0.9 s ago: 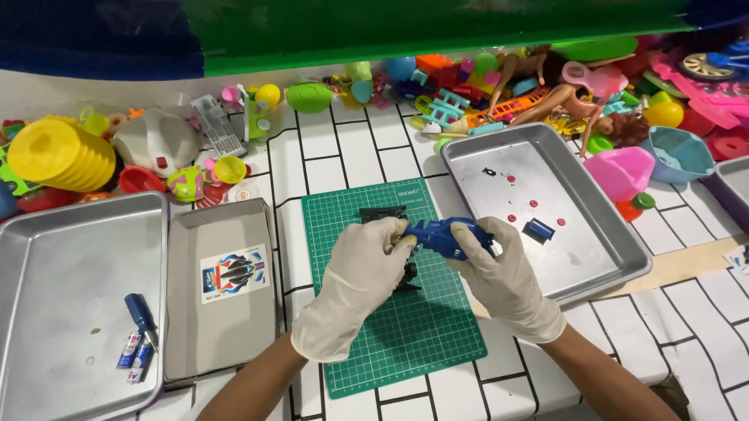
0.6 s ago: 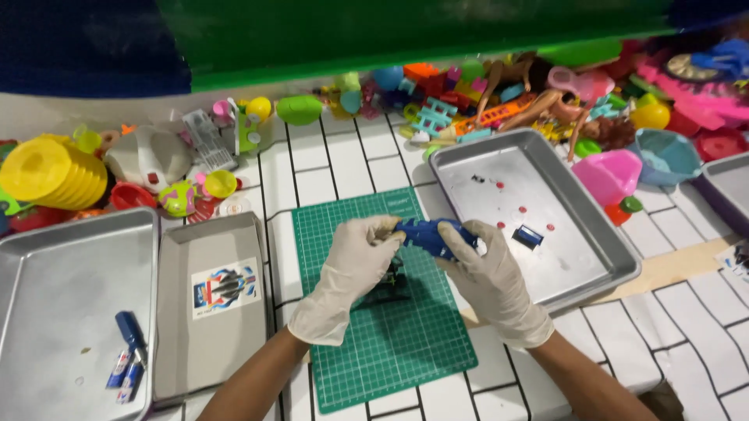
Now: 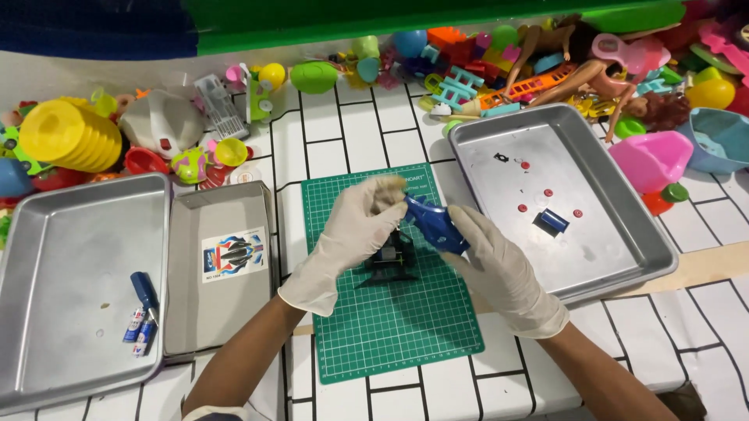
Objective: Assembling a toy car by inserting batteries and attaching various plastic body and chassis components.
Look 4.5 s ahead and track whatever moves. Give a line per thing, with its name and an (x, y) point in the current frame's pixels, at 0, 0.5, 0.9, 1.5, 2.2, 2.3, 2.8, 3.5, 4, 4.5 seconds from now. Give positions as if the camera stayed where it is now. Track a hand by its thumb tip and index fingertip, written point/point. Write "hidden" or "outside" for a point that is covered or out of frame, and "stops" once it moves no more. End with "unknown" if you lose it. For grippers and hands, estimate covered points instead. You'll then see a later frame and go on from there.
blue toy car body shell: (434, 225) (460, 209) (445, 223) (414, 255) (408, 248) (407, 249) (398, 240) (440, 269) (448, 292) (444, 307)
black toy car chassis: (387, 253) (410, 241) (404, 253) (373, 258) (373, 244) (376, 246) (377, 230) (445, 255) (451, 283) (445, 298)
left hand: (405, 210)/(394, 179) (384, 227)/(361, 201) (395, 241)/(372, 233) (384, 262)/(370, 239) (387, 255)/(372, 199) (390, 255)/(375, 201) (380, 232)/(382, 207) (398, 296)/(416, 226) (446, 296)/(461, 266) (439, 326)/(434, 263)
right hand: (448, 252)/(454, 205) (451, 242)/(470, 192) (447, 251)/(447, 210) (435, 278)/(423, 243) (432, 273)/(424, 239) (432, 274)/(423, 239) (422, 286)/(421, 229) (473, 272)/(469, 251) (453, 301)/(457, 264) (451, 312)/(445, 275)

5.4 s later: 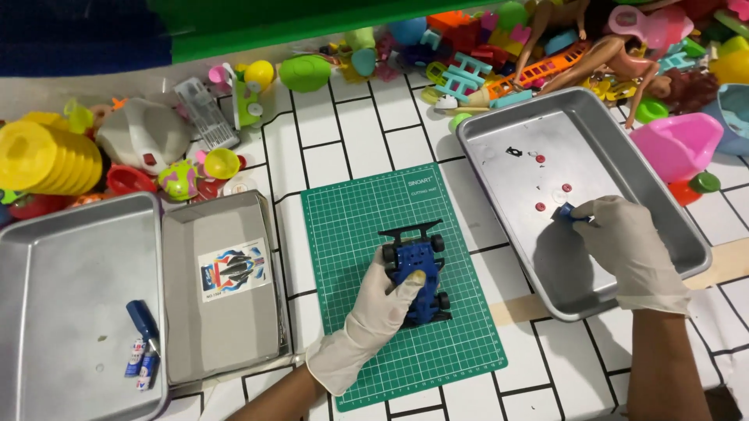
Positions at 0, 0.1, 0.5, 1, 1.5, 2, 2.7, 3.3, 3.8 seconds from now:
blue toy car body shell: (418, 278) (419, 283) (421, 297) (430, 311) (434, 323) (438, 325) (451, 323) (451, 348) (467, 380)
black toy car chassis: (417, 274) (418, 279) (419, 284) (425, 301) (429, 310) (429, 314) (442, 311) (448, 332) (460, 365)
small blue rear spoiler: (569, 213) (565, 212) (491, 303) (466, 311) (464, 330) (464, 337) (469, 337) (472, 364) (482, 396)
left hand: (421, 275)/(414, 255) (426, 285)/(421, 258) (429, 314)/(413, 266) (430, 328)/(418, 279) (425, 332)/(423, 289) (429, 338)/(427, 295) (440, 334)/(434, 291) (440, 360)/(451, 307) (454, 379)/(458, 345)
right hand: (581, 227)/(573, 221) (576, 226)/(569, 218) (484, 292)/(485, 282) (462, 305)/(467, 298) (459, 310)/(469, 310) (475, 314)/(463, 322) (486, 315)/(474, 320) (459, 356)/(507, 294) (449, 386)/(469, 335)

